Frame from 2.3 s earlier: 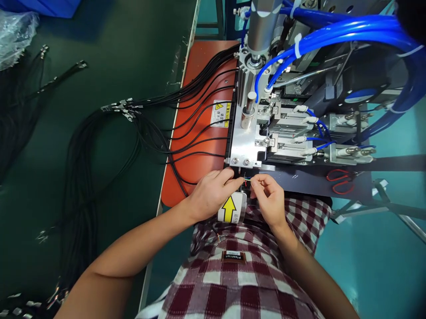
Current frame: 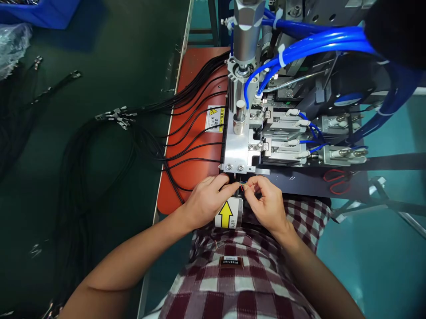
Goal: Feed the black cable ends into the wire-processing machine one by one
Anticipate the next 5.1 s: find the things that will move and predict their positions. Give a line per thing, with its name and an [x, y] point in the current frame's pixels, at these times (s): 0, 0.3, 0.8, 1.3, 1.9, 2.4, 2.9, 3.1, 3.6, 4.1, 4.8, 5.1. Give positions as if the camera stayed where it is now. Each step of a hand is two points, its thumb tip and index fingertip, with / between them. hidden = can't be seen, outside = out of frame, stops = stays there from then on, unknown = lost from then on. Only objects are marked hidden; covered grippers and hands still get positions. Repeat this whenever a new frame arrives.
black cable: [182, 189] [181, 189] [173, 190] [168, 193] [173, 201] [178, 201] [176, 199] [177, 198] [175, 200] [174, 202] [177, 210] [179, 210]
left hand: [231, 191]/[238, 183] [232, 192]/[238, 184] [232, 192]/[238, 184] [230, 191]/[234, 187] [225, 195]/[235, 184] [227, 196]/[235, 183] [226, 197]/[235, 183] [226, 197]/[235, 183] [227, 196]/[235, 183] [226, 196]/[237, 184] [223, 197]/[236, 185] [220, 199]/[230, 185]

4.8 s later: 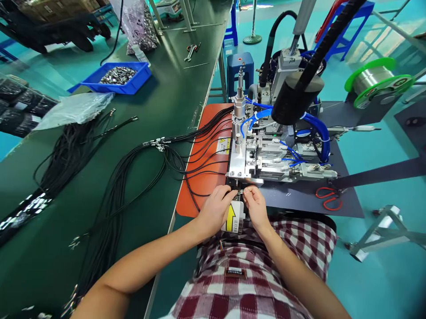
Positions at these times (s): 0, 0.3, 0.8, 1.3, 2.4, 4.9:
black cable: [199, 195] [199, 195] [198, 191] [196, 182] stops
left hand: [227, 201]/[238, 192] [225, 202]/[233, 192] [219, 205]/[223, 191] [219, 202]/[223, 189] [211, 217]/[219, 216] [228, 221]/[229, 226]
right hand: [245, 188]/[245, 196] [245, 188]/[245, 196] [245, 189]/[245, 196] [264, 197]/[258, 203] [273, 208]/[271, 214] unknown

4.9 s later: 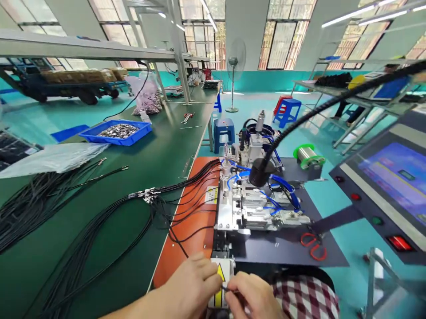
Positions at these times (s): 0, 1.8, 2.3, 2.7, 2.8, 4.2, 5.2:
black cable: [182, 249] hidden hidden [186, 235] [187, 239] stops
bunch of black cables with metal tips: [198, 175] [201, 162] [193, 174] stops
left hand: [217, 285]/[217, 293] [211, 157]/[208, 155] [185, 162]/[188, 166] [227, 272]/[227, 267] [229, 272]/[230, 267] [236, 256]/[241, 251] [236, 254]/[233, 260]

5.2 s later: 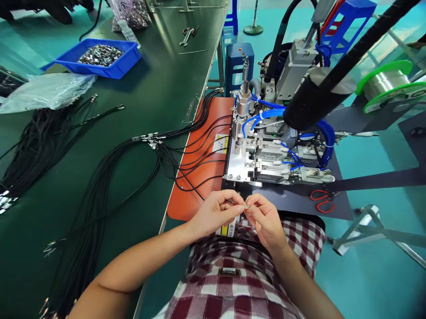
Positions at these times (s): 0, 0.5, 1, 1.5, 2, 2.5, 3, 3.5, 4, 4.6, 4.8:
black cable: [195, 189] [196, 192] [194, 192] [194, 192] [193, 192] [192, 193] [186, 194] stops
left hand: [248, 207]/[243, 210] [250, 215]/[246, 216] [247, 205]/[241, 209] [248, 204]/[240, 209] [246, 201]/[239, 208] [247, 208]/[240, 212] [230, 200]/[239, 201] [228, 197]/[237, 193] stops
right hand: [250, 204]/[249, 207] [248, 206]/[247, 213] [248, 207]/[247, 210] [246, 204]/[247, 210] [248, 203]/[247, 205] [245, 206]/[247, 217] [246, 195]/[246, 204] [243, 192]/[243, 199] stops

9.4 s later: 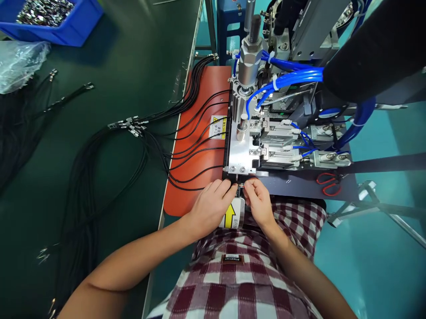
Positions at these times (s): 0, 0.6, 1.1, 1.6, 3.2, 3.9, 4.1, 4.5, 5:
black cable: hidden hidden hidden hidden [166, 181] [195, 193] [199, 203] [202, 194] [199, 200]
left hand: [229, 195]/[236, 186] [230, 194]/[238, 187] [230, 194]/[239, 186] [210, 197]/[224, 184] [165, 187]/[167, 187] [165, 181]/[169, 165] [182, 188]/[185, 182] [162, 204]/[154, 188] [161, 206]/[160, 200]
right hand: [246, 182]/[246, 190] [247, 181]/[246, 190] [247, 181]/[246, 189] [260, 188]/[254, 193] [274, 207]/[271, 210] [237, 225]/[240, 201] [238, 222]/[240, 213] [247, 215]/[248, 212] [241, 218]/[242, 215]

